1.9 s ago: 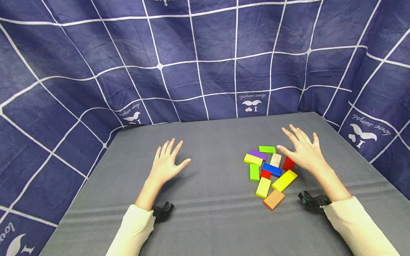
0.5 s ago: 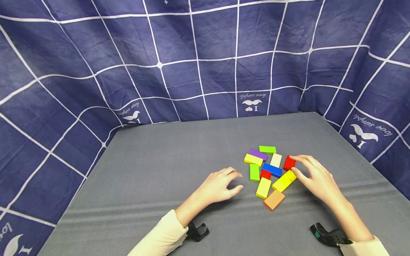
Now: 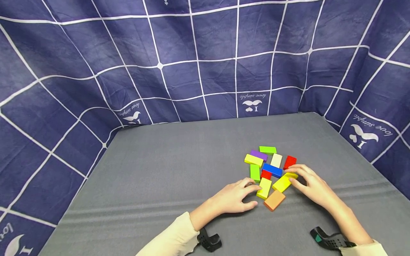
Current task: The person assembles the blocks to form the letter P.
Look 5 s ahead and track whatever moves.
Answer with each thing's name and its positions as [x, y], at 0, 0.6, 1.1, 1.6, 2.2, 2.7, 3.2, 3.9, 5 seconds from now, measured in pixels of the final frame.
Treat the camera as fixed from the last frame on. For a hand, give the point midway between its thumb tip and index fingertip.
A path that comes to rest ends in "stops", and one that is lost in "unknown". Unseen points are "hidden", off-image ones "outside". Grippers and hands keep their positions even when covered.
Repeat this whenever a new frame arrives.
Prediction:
short yellow block: [264, 188] [263, 188] [257, 189] [246, 185] [214, 171] [216, 170] [215, 170] [216, 169] [220, 170]
long yellow block: [284, 181] [284, 183] [286, 184] [289, 185] [287, 178] [249, 179] [228, 188] [222, 192] [224, 192]
left hand: [259, 199] [261, 205] [253, 201] [242, 188] [211, 176] [216, 175] [217, 179] stops
right hand: [288, 178] [286, 186] [286, 188] [287, 189] [285, 181] [251, 183] [228, 194] [218, 187] [220, 176]

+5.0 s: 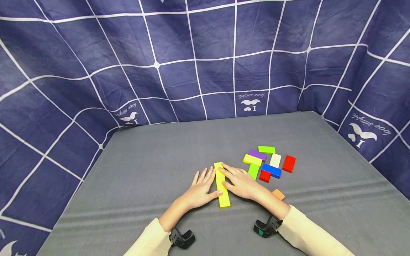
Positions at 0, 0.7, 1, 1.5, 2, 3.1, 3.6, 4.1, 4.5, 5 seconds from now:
short yellow block: [252, 160] [252, 160] [252, 160] [252, 160] [249, 161] [235, 162] [227, 149] [217, 154] [217, 157] [218, 158]
right hand: [218, 177] [219, 180] [219, 180] [219, 179] [243, 162] [234, 168] [226, 151] [216, 156] [216, 160] [216, 162]

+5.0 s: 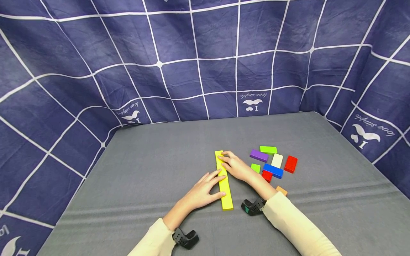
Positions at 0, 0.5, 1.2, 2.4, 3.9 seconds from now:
short yellow block: [222, 171] [222, 172] [228, 180] [229, 184] [229, 184]
long yellow block: [226, 195] [227, 195] [232, 206] [233, 210] [233, 210]
short yellow block: [220, 157] [219, 157] [225, 164] stops
green block: [256, 169] [256, 169] [256, 169] [255, 172] [222, 152]
left hand: [224, 188] [225, 188] [230, 198] [231, 191] [231, 190]
right hand: [218, 162] [218, 162] [223, 170] [251, 177] [220, 155]

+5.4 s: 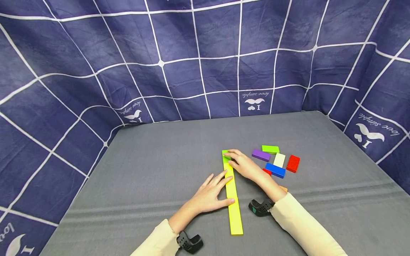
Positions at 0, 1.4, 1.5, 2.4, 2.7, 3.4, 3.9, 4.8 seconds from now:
purple block: [261, 155] [240, 149] [238, 148] [225, 144] stops
right hand: [225, 159] [239, 157] [238, 155] [224, 147] [224, 148] [223, 149] [238, 144] [264, 152]

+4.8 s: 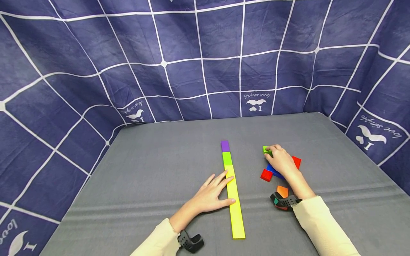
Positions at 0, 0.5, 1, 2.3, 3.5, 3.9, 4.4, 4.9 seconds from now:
green block: [268, 149] [251, 152] [239, 146] [236, 143] stops
blue block: [272, 170] [272, 170] [272, 170] hidden [263, 166] [255, 156] [250, 146] [249, 144]
right hand: [266, 153] [249, 155] [238, 149] [249, 149] [263, 169] [256, 158] [251, 146] [248, 145]

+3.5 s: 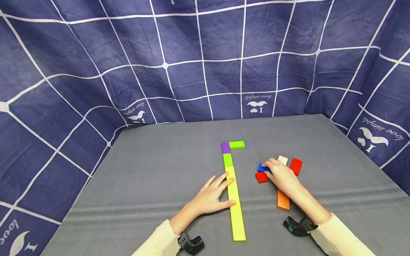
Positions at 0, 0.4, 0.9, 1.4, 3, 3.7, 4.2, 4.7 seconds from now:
blue block: [263, 168] [256, 158] [251, 147] stops
cream block: [283, 160] [283, 160] [283, 160] [283, 160] [274, 160] [265, 151] [265, 152] [267, 154]
red rectangular block: [296, 166] [296, 166] [296, 166] [296, 166] [296, 166] [296, 166] [296, 166] [287, 160]
right hand: [264, 171] [257, 159] [252, 148] [249, 147] [276, 164] [268, 155] [268, 156] [282, 156]

